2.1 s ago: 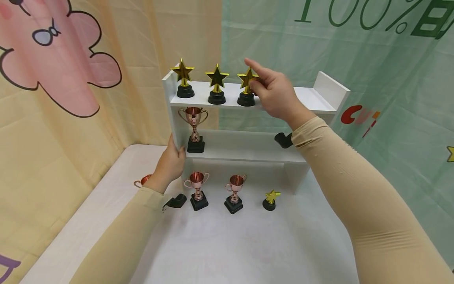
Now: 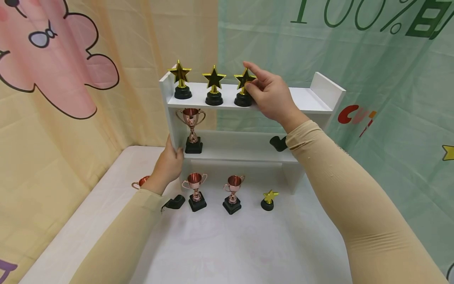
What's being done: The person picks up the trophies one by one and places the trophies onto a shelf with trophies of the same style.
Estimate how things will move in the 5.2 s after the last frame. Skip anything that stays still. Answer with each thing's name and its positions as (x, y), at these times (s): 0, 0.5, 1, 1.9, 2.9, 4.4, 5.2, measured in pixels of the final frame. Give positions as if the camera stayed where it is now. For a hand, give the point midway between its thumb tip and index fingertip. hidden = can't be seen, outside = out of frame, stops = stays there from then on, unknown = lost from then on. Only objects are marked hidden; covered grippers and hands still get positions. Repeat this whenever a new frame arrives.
right hand: (242, 72) (244, 72) (245, 71) (248, 68) (266, 90) (265, 152) (263, 170)

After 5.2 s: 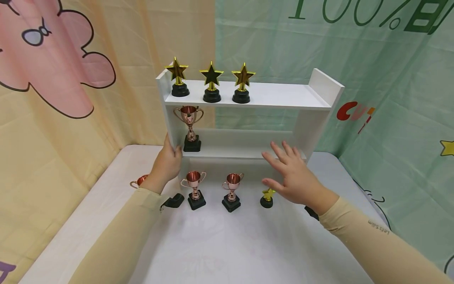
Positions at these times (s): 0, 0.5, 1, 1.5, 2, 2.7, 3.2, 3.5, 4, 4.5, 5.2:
right hand: (262, 168) (262, 176) (262, 180) (262, 184) (263, 188) (264, 192) (265, 193) stops

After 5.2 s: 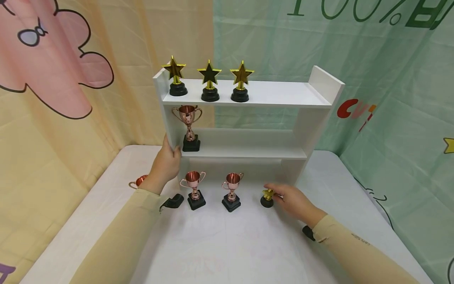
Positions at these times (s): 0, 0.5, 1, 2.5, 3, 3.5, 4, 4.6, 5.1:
gold star trophy with black base: (267, 196) (267, 197) (268, 198) (270, 193) (273, 189) (276, 180) (279, 170) (282, 152) (284, 133)
right hand: (268, 193) (267, 194) (267, 194) (269, 186) (272, 182) (277, 173) (281, 162) (284, 142) (289, 119)

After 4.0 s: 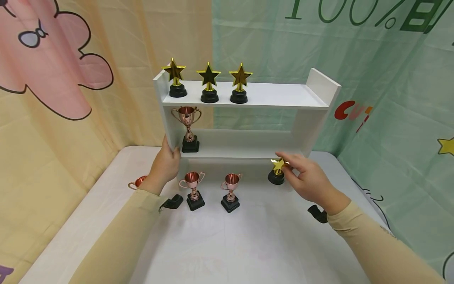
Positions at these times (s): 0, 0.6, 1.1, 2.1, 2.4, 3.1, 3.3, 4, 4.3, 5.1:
gold star trophy with black base: (277, 170) (280, 153) (283, 133) (282, 110) (281, 104) (281, 95) (281, 92) (276, 87) (273, 87) (270, 86)
right hand: (279, 162) (282, 142) (287, 120) (287, 94) (287, 88) (287, 76) (287, 73) (280, 68) (278, 68) (272, 70)

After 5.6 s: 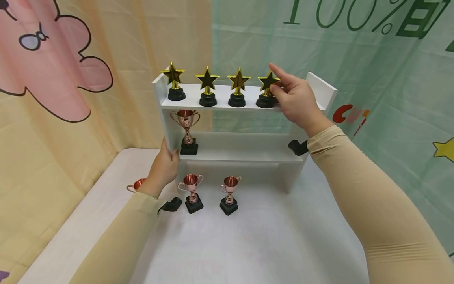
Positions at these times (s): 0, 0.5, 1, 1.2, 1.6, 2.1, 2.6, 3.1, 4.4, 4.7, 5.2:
right hand: (269, 74) (270, 75) (270, 75) (270, 75) (270, 75) (271, 74) (278, 69) (291, 69) (301, 122) (299, 135) (299, 148)

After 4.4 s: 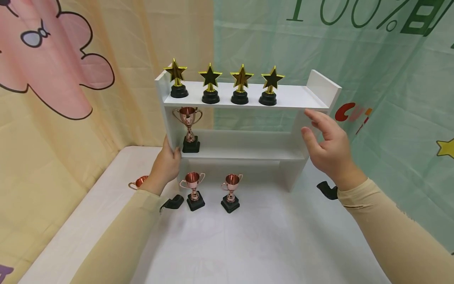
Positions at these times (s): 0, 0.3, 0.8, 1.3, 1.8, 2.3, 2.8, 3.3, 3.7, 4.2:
right hand: (304, 120) (302, 133) (302, 146) (304, 155) (303, 160) (306, 156) (311, 146) (308, 141) (303, 143) (302, 147)

